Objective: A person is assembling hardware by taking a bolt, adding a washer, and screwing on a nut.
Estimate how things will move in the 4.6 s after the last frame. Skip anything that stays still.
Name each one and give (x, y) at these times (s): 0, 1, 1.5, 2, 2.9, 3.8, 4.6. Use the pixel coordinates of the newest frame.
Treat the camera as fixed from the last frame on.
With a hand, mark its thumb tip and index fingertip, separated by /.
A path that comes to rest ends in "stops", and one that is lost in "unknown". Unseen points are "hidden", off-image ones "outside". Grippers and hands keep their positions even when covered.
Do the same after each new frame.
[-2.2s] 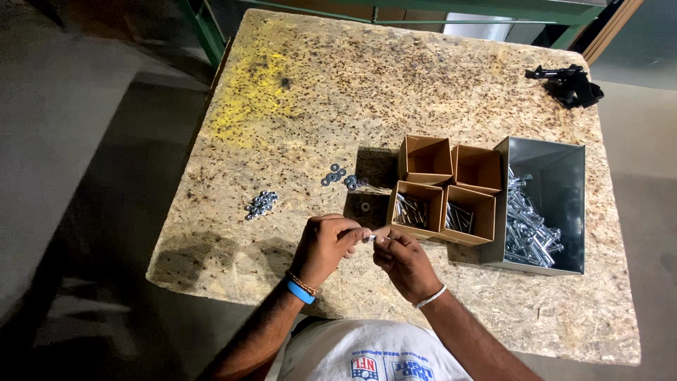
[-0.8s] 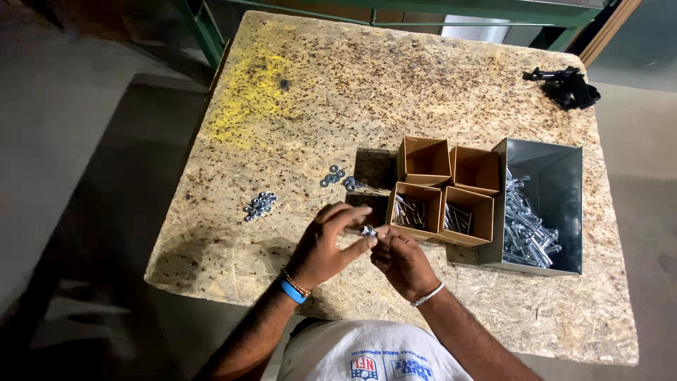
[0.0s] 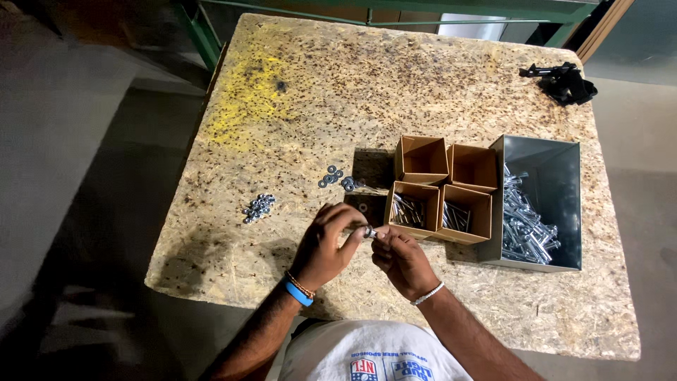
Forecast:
silver anchor bolt with washer and nut: (372, 233) (477, 222) (541, 218) hidden hidden hidden hidden
silver bolt: hidden hidden hidden hidden (476, 204) (470, 223) (428, 234)
metal sleeve: hidden hidden hidden hidden hidden (421, 200) (394, 237)
left hand: (360, 227)/(365, 228) (406, 236)/(408, 233) (387, 239)/(387, 241) (381, 244)/(381, 245) (403, 213)/(404, 211) (411, 209)/(407, 203) (380, 242)/(385, 236)
right hand: (377, 235)/(375, 236) (476, 234)/(477, 225) (533, 220)/(546, 208) (451, 212)/(446, 212) (469, 203)/(470, 209) (478, 230)/(473, 224) (428, 232)/(439, 240)

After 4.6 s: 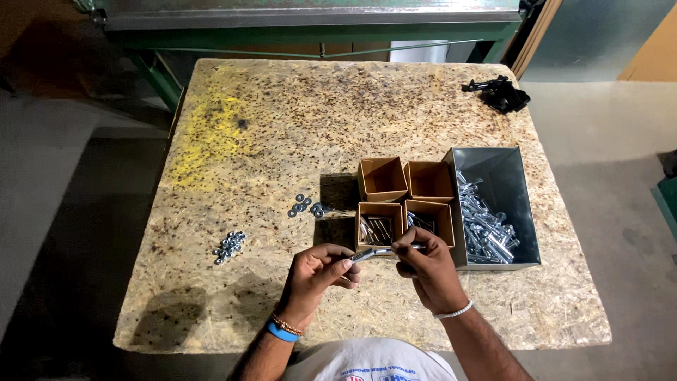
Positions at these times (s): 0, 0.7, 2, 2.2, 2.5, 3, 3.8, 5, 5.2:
silver bolt: (394, 249) (365, 270) (363, 252) (363, 257) (362, 257) (372, 259) (355, 264) (374, 267) (375, 264)
metal sleeve: (362, 256) (356, 272) hidden hidden hidden hidden hidden hidden hidden
flat metal washer: hidden hidden (354, 246) (351, 249) (354, 251) (364, 252) (347, 264) hidden hidden
small hex nut: hidden hidden hidden hidden hidden (225, 252) (339, 264) (351, 265) (351, 261)
left hand: (349, 263)/(354, 256) (374, 282)/(365, 250) (351, 251)/(352, 240) (348, 258)/(351, 247) (260, 248)/(256, 242) (226, 257)/(226, 249) (343, 271)/(343, 254) (352, 260)/(355, 265) (352, 267)/(355, 253)
right hand: (394, 247)/(404, 253) (373, 264)/(373, 267) (366, 251)/(366, 255) (360, 252)/(361, 258) (361, 253)/(367, 266) (372, 256)/(379, 269) (365, 269)/(361, 268) stops

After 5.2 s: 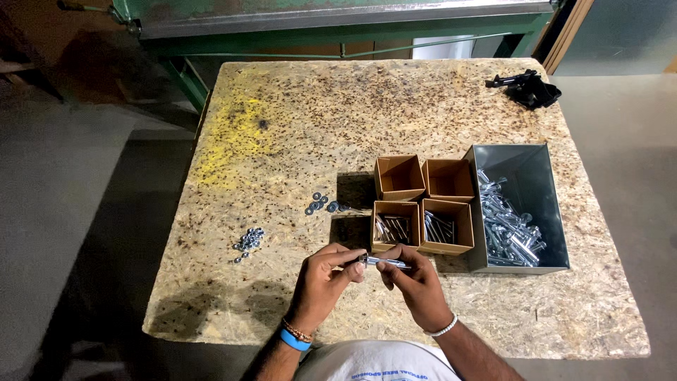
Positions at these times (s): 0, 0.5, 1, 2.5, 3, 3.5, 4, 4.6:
left hand: (363, 264)/(367, 252) (362, 261)/(367, 266) (369, 263)/(372, 246) (367, 268)/(365, 262) (370, 271)/(372, 253) (339, 273)/(367, 262) (370, 260)/(362, 270) (384, 261)/(381, 265)
right hand: (379, 265)/(378, 266) (379, 266)/(385, 268) (382, 261)/(381, 261) (384, 270)/(385, 265) (385, 269)/(384, 266) (383, 263)/(383, 261) (383, 267)/(384, 265) (395, 270)/(394, 290)

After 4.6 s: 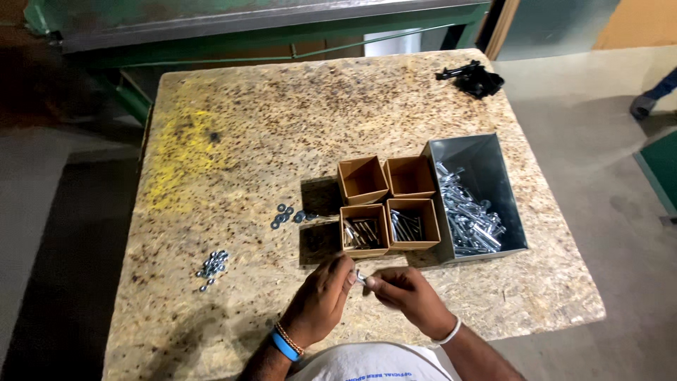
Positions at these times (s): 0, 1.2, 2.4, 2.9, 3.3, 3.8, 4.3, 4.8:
silver bolt: hidden hidden (409, 251) (370, 255) (357, 272) (345, 272) (352, 269) (351, 265)
metal sleeve: hidden hidden (371, 232) (343, 267) (330, 281) hidden hidden hidden
left hand: (354, 274)/(353, 278) (347, 267)/(342, 264) (369, 223)/(370, 216) (342, 273)/(352, 259) (344, 283)/(348, 270) (292, 230)/(289, 227) (278, 230)/(273, 221) (279, 233)/(282, 230)
right hand: (367, 280)/(369, 299) (409, 214)/(406, 218) (422, 258)/(417, 256) (384, 251)/(391, 262) (369, 265)/(365, 270) (357, 268)/(357, 272) (365, 264)/(363, 269) (363, 263)/(363, 269)

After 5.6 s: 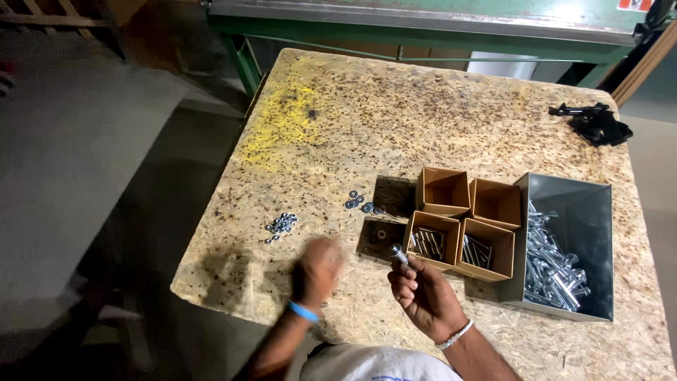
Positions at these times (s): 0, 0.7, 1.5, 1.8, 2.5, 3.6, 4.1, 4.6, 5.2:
silver bolt: (402, 257) (415, 260) (443, 253) (448, 254) (444, 251) (493, 249) hidden hidden hidden
flat metal washer: (396, 250) (410, 255) (442, 246) (448, 247) (442, 244) hidden hidden hidden hidden
small hex nut: hidden (278, 236) (429, 246) (436, 248) (430, 243) hidden hidden hidden hidden
left hand: (343, 253)/(335, 243) (282, 238)/(280, 236) (431, 248)/(435, 240) (439, 249)/(443, 244) (425, 243)/(434, 233) (424, 248)/(425, 252) (406, 246)/(406, 253) (411, 253)/(407, 256) (416, 244)/(415, 247)
right hand: (410, 260)/(414, 271) (425, 266)/(429, 270) (457, 255)/(455, 262) (460, 256)/(460, 264) (457, 254)/(456, 256) (499, 256)/(500, 254) (525, 256)/(520, 240) (478, 242)/(477, 244) (532, 241)/(530, 240)

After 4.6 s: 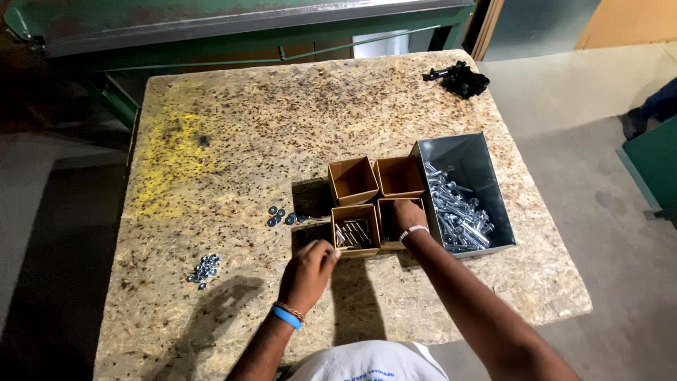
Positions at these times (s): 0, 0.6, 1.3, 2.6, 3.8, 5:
silver bolt: hidden (434, 200) (381, 238) (346, 252) (335, 250) (331, 254)
metal sleeve: hidden hidden (336, 236) (346, 252) (335, 250) (333, 254)
flat metal washer: hidden hidden (268, 224) (269, 225) (328, 244) (327, 253)
left hand: (336, 253)/(334, 257) (347, 237)/(348, 240) (331, 242)/(329, 232) (274, 227)/(267, 224) (253, 254)/(256, 242) (327, 257)/(320, 248)
right hand: (401, 214)/(401, 215) (434, 204)/(432, 203) (388, 243)/(385, 236) (357, 252)/(358, 257) (337, 248)/(341, 252) (341, 254)/(345, 259)

